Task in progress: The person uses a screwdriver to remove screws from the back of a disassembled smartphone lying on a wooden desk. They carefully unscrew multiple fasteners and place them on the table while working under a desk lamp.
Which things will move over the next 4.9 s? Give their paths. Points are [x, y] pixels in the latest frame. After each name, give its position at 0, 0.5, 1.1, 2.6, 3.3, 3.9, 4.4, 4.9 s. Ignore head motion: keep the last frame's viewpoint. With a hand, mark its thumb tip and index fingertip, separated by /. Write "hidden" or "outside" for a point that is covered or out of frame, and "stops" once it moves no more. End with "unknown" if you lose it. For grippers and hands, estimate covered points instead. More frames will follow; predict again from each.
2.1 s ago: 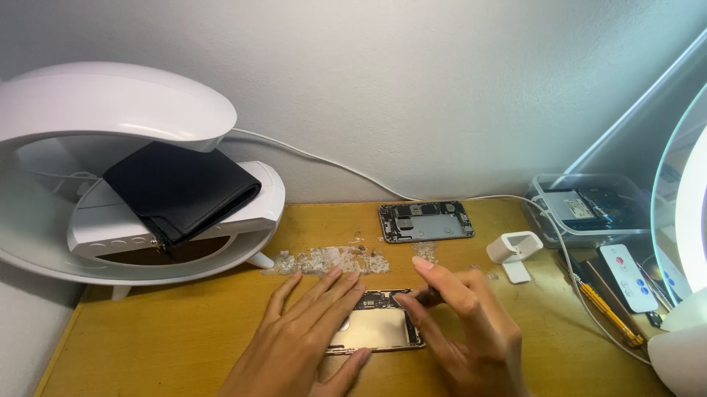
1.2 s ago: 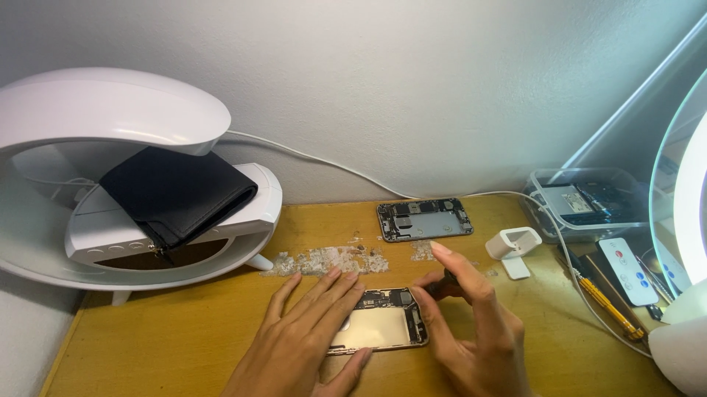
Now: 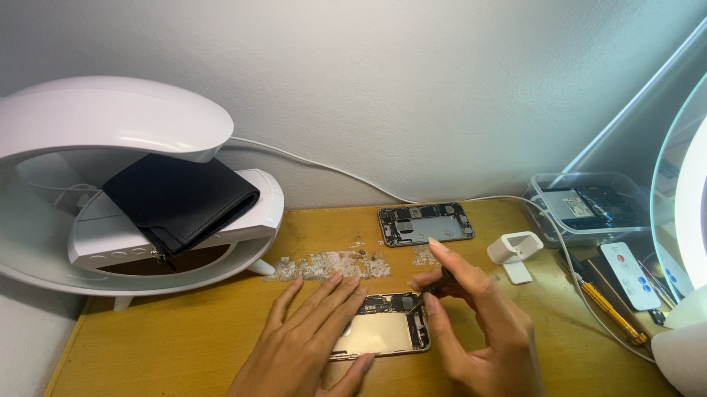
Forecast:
black precision screwdriver: [434, 288] [433, 291] [436, 288] [452, 281] [458, 276] stops
right hand: [427, 302]/[437, 244] [414, 305]/[432, 254] [417, 304]/[445, 251] [430, 293]/[466, 236] [436, 284]/[469, 232] stops

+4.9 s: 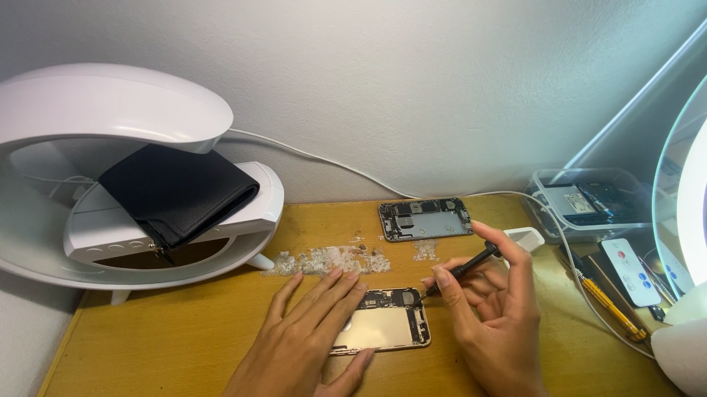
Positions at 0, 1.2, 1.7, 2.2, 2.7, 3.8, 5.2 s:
black precision screwdriver: [461, 270] [459, 273] [438, 299] [447, 297] [450, 331] [430, 333] [466, 306]
left hand: [372, 357]/[366, 283] [370, 356]/[366, 284] [380, 342]/[363, 343] [384, 349]/[351, 353] [382, 350]/[355, 353] [382, 349]/[352, 353] [389, 362]/[350, 356]
right hand: [438, 277]/[472, 225] [438, 278]/[473, 227] [416, 305]/[459, 247] [415, 307]/[445, 255] [417, 314]/[446, 312] [433, 299]/[420, 265] [433, 306]/[462, 250]

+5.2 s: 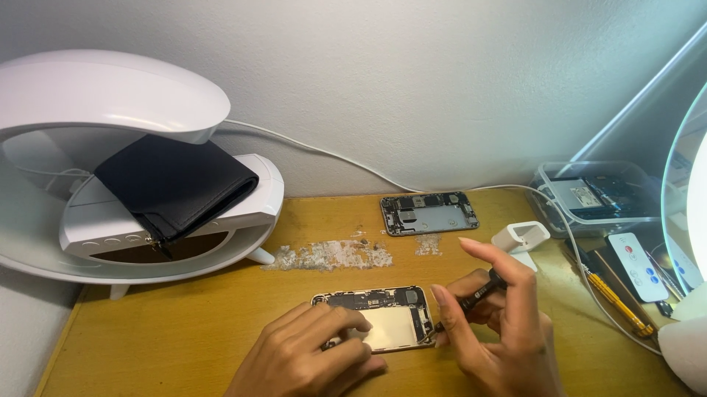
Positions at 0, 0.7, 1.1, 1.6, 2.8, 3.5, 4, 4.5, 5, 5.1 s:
black precision screwdriver: [470, 302] [440, 324] [473, 310] [463, 319] [440, 336] [440, 336] [446, 332] [453, 322] [463, 314] [468, 312]
left hand: [391, 359]/[351, 353] [388, 371]/[358, 357] [393, 359]/[369, 348] [378, 339]/[346, 345] [381, 346]/[352, 345] [377, 349]/[355, 347] [379, 346]/[355, 345] [383, 351]/[354, 348] [384, 360]/[359, 351] [385, 362]/[356, 353]
right hand: [435, 303]/[466, 246] [407, 316]/[442, 281] [441, 296]/[478, 264] [431, 296]/[454, 272] [404, 321]/[430, 313] [427, 337]/[422, 309] [416, 329]/[431, 304] [429, 322]/[434, 294] [442, 305]/[466, 282] [446, 305]/[463, 287]

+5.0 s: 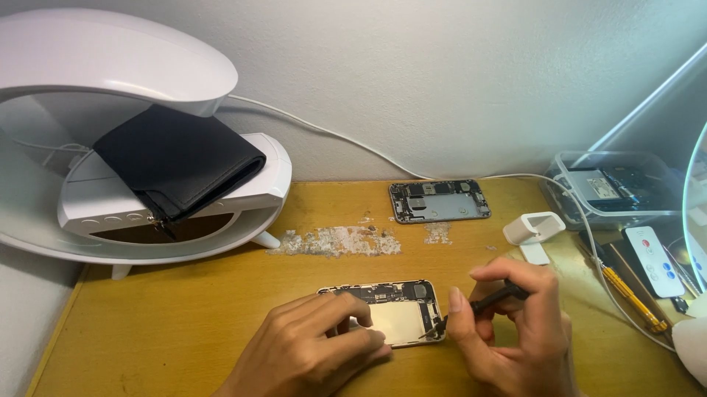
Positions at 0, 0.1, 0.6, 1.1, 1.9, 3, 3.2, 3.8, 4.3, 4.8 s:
black precision screwdriver: [477, 307] [483, 305] [483, 306] [482, 308] [472, 317] [484, 287] [482, 286] [484, 290] [482, 297] [481, 303]
right hand: [455, 296]/[482, 273] [459, 296]/[478, 278] [454, 299]/[475, 280] [458, 298]/[477, 280] [447, 316]/[464, 281] [456, 289]/[471, 237] [454, 289]/[470, 240] [456, 290]/[473, 247] [455, 292]/[472, 255] [454, 296]/[472, 261]

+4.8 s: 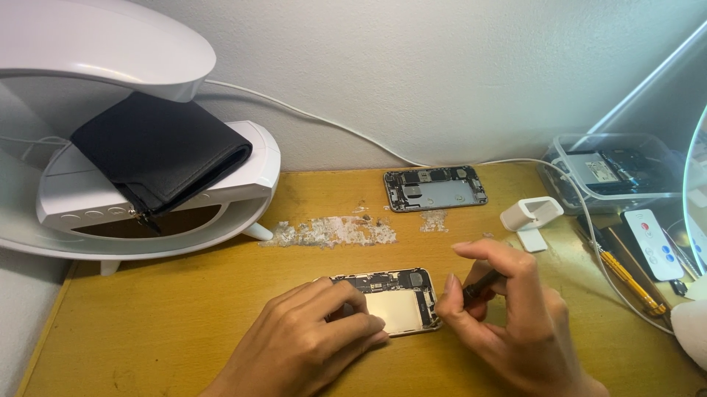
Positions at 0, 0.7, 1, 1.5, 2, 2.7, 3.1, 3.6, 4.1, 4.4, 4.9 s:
black precision screwdriver: [476, 290] [471, 297] [457, 311] [461, 300] [478, 285] [467, 281] [471, 280] [469, 289] [467, 278] [448, 295] [431, 300]
opened gold smartphone chassis: [373, 303] [373, 304] [374, 304] [375, 304] [376, 304] [380, 322] [379, 320] [381, 320] [380, 322] stops
right hand: [449, 284]/[467, 247] [442, 287]/[466, 247] [425, 315]/[450, 277] [453, 314]/[452, 267] [485, 271]/[488, 237] [410, 327]/[429, 322] [415, 327]/[436, 331] [406, 340]/[437, 327] [412, 323]/[438, 334] [406, 330]/[438, 323] [397, 332]/[421, 319]

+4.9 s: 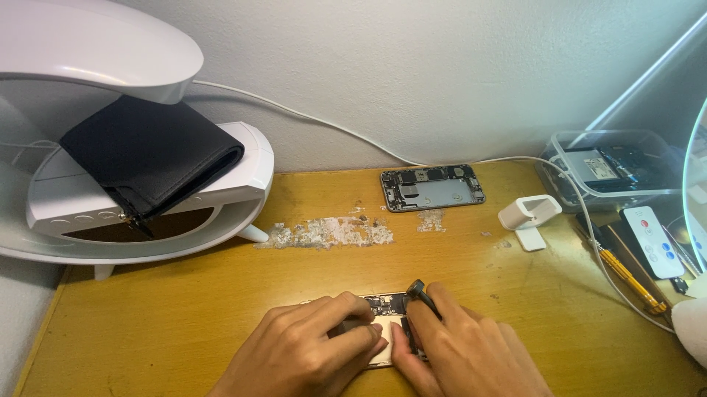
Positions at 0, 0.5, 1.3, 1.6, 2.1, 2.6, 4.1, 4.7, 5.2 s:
black precision screwdriver: [428, 302] [452, 278] [441, 295] [440, 296] [436, 297] [436, 297] [449, 276] [497, 211] [502, 218]
left hand: [378, 335]/[359, 340] [380, 337]/[355, 339] [380, 338]/[360, 338] [380, 339]/[359, 337] [382, 338]/[358, 338] [383, 339]/[357, 339] [389, 333]/[375, 331] [461, 276]/[453, 254] [463, 278]/[447, 247]
right hand: [393, 334]/[418, 322] [411, 304]/[448, 334] [407, 350]/[409, 357] [409, 350]/[410, 357] [413, 350]/[413, 362] [411, 349]/[418, 363] [413, 334]/[420, 341] [465, 248]/[468, 255] [465, 254]/[463, 268]

